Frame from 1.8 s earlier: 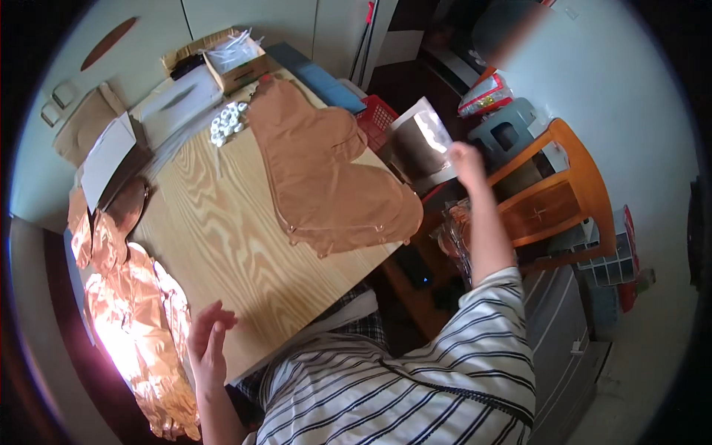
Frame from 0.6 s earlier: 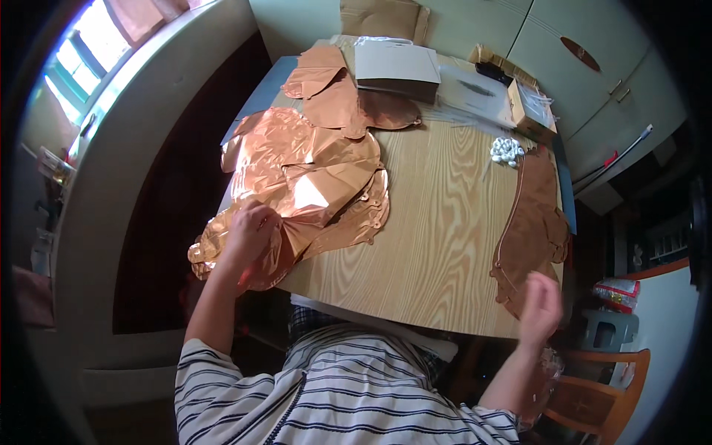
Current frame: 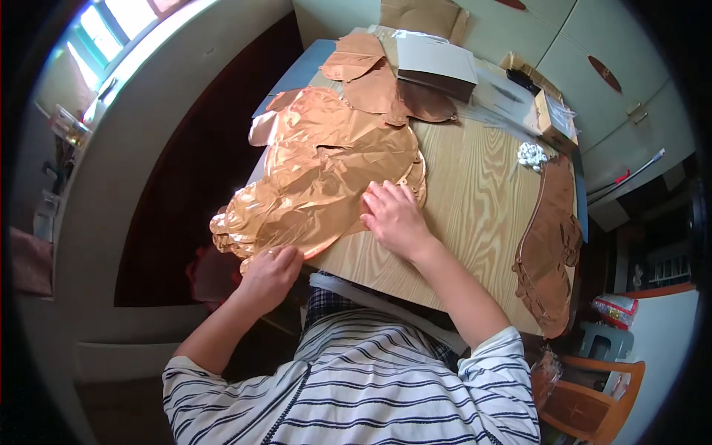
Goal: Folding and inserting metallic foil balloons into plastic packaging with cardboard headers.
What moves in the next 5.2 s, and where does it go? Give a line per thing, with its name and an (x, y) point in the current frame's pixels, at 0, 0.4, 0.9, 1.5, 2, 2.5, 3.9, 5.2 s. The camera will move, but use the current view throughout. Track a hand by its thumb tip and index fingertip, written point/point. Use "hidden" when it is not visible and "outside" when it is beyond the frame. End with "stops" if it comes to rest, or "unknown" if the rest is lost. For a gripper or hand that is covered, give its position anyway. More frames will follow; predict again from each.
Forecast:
large rose-gold foil balloon: (320, 178) (320, 176) (326, 153) (324, 130) (253, 78) (339, 198) (454, 236) (388, 240)
lobed rose-gold foil balloon with red valve: (548, 245) (548, 245) (548, 245) (548, 245) (548, 245) (548, 245) (544, 236) (636, 332)
left hand: (297, 272)/(304, 253) (292, 238)/(279, 232) (275, 164)/(268, 161) (265, 148)/(263, 139) (149, 123)/(140, 122) (405, 268)/(408, 261) (445, 236)/(461, 208) (531, 241)/(544, 200)
right hand: (364, 218)/(367, 194) (369, 202)/(373, 188) (323, 246)/(321, 226) (348, 185)/(367, 153) (343, 175)/(374, 141) (430, 185)/(415, 188) (539, 199)/(550, 207) (650, 344)/(647, 334)

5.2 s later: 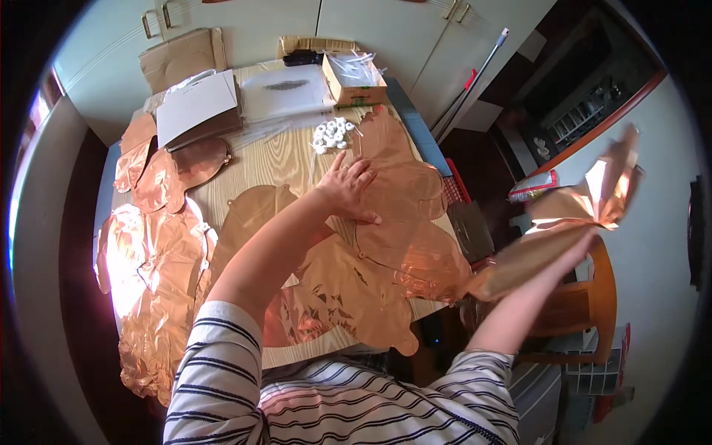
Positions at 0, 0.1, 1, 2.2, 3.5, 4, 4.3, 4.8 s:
lobed rose-gold foil balloon with red valve: (567, 222) (586, 224) (271, 271) (261, 253) (243, 220) stops
curved rose-gold foil balloon: (158, 176) (158, 176) (158, 176) (159, 178) (149, 178) (152, 181) (165, 191) (189, 112)
left hand: (379, 222)/(374, 169) (380, 221)/(376, 169) (235, 274)/(234, 242) (181, 214)/(182, 203) (166, 192)/(167, 186) (169, 204)/(166, 186) (149, 196)/(149, 181) (179, 243)/(179, 235)
right hand: (592, 228)/(582, 218) (611, 226)/(601, 217) (268, 201)/(277, 204) (258, 186)/(260, 174) (182, 191)/(177, 177) (167, 194)/(170, 185) (155, 178)/(155, 169) (165, 23)/(159, 25)

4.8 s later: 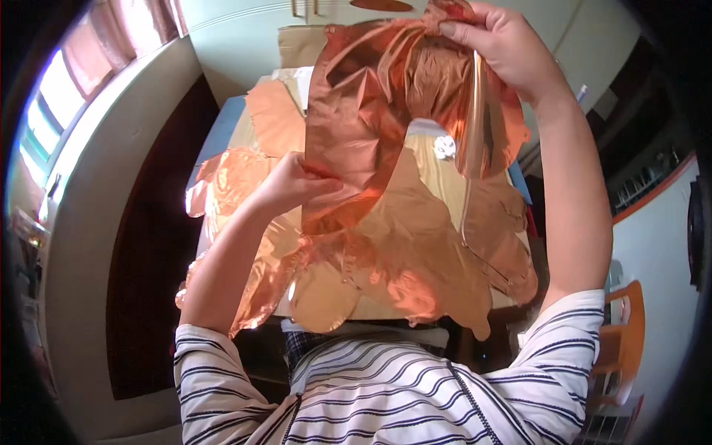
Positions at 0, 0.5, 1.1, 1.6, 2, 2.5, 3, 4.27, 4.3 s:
curved rose-gold foil balloon: (389, 83) (392, 248) (384, 255) (382, 260) (382, 260) (383, 260) (396, 265) (404, 270) (402, 269)
left hand: (334, 179)/(332, 174) (379, 160)/(384, 155) (366, 233)/(374, 214) (361, 237)/(369, 216) (358, 239)/(368, 216) (347, 257)/(353, 234) (369, 287)/(371, 263) (381, 288)/(389, 259) (381, 288)/(389, 259)
right hand: (439, 25)/(427, 21) (447, 283)/(445, 269) (399, 310)/(394, 299) (411, 354)/(418, 350) (428, 311)/(413, 323) (436, 306)/(429, 308) (465, 301)/(456, 310) (452, 303)/(455, 307) (451, 304)/(454, 308)

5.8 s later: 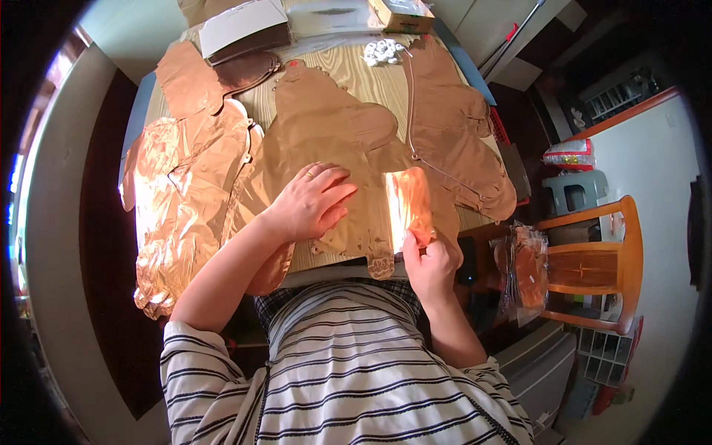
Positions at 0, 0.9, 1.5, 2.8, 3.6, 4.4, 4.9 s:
curved rose-gold foil balloon: (356, 214) (350, 220) (348, 221) (346, 224) (347, 226) (359, 229) (356, 222)
left hand: (343, 209)/(353, 186) (332, 226)/(354, 175) (330, 219)/(358, 172) (335, 194)/(368, 168) (359, 203)/(370, 165) (358, 211)/(380, 188) (351, 224)/(371, 179)
right hand: (407, 235)/(412, 234) (390, 210)/(392, 186) (369, 231)/(377, 184) (375, 228)/(376, 186) (383, 236)/(393, 216) (406, 218)/(410, 212) (376, 245)/(376, 230)

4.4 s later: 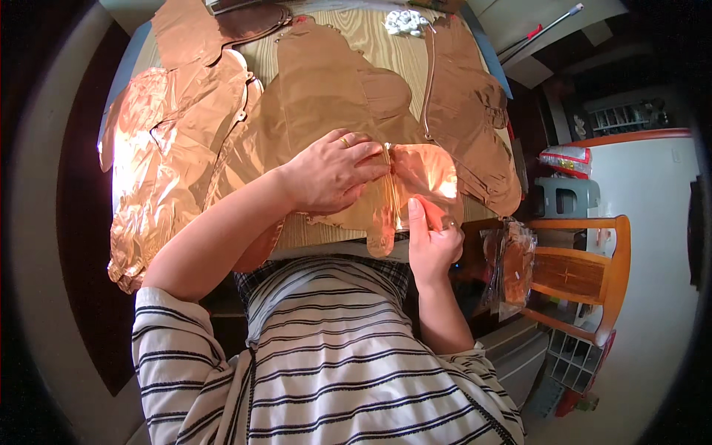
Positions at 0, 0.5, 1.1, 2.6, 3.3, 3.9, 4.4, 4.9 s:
curved rose-gold foil balloon: (358, 206) (358, 198) (357, 197) (357, 196) (361, 209) (362, 211) (366, 221) (344, 192)
left hand: (361, 187)/(388, 165) (350, 200)/(379, 153) (343, 211)/(375, 150) (350, 148)/(362, 133) (372, 181)/(392, 157) (358, 189)/(382, 164) (363, 201)/(379, 179) (367, 170)/(377, 158)
right hand: (413, 202)/(417, 195) (377, 227)/(381, 211) (382, 199)/(390, 160) (374, 207)/(389, 160) (376, 208)/(386, 161) (385, 235)/(386, 208) (387, 236)/(386, 211) (388, 244)/(383, 222)

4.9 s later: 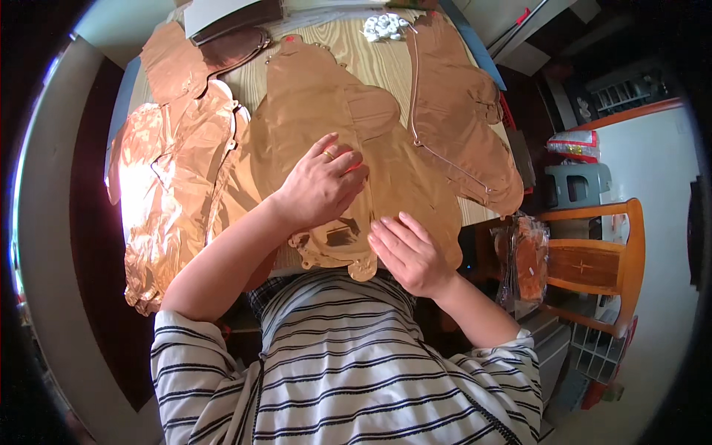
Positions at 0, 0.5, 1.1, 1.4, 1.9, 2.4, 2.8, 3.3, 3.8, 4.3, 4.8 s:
lobed rose-gold foil balloon with red valve: (339, 128) (343, 128) (323, 123) (323, 122) (325, 120) (326, 130) (323, 134) (323, 138) (324, 134) stops
left hand: (357, 184)/(366, 171) (325, 163)/(328, 135) (321, 167)/(320, 135) (320, 166)/(321, 135) (309, 162)/(309, 128) (275, 185)/(267, 151) (274, 184)/(266, 151) (272, 181)/(267, 150) (314, 162)/(310, 124) (352, 180)/(349, 126) (353, 185)/(347, 129)
right hand: (384, 255)/(378, 234) (395, 132)/(406, 116) (348, 115)/(342, 110) (354, 124)/(348, 99) (353, 130)/(345, 96) (362, 133)/(355, 98) (360, 134)/(353, 100) (361, 139)/(353, 104) (361, 142)/(354, 106) (360, 139)/(353, 103) (390, 139)/(395, 108)

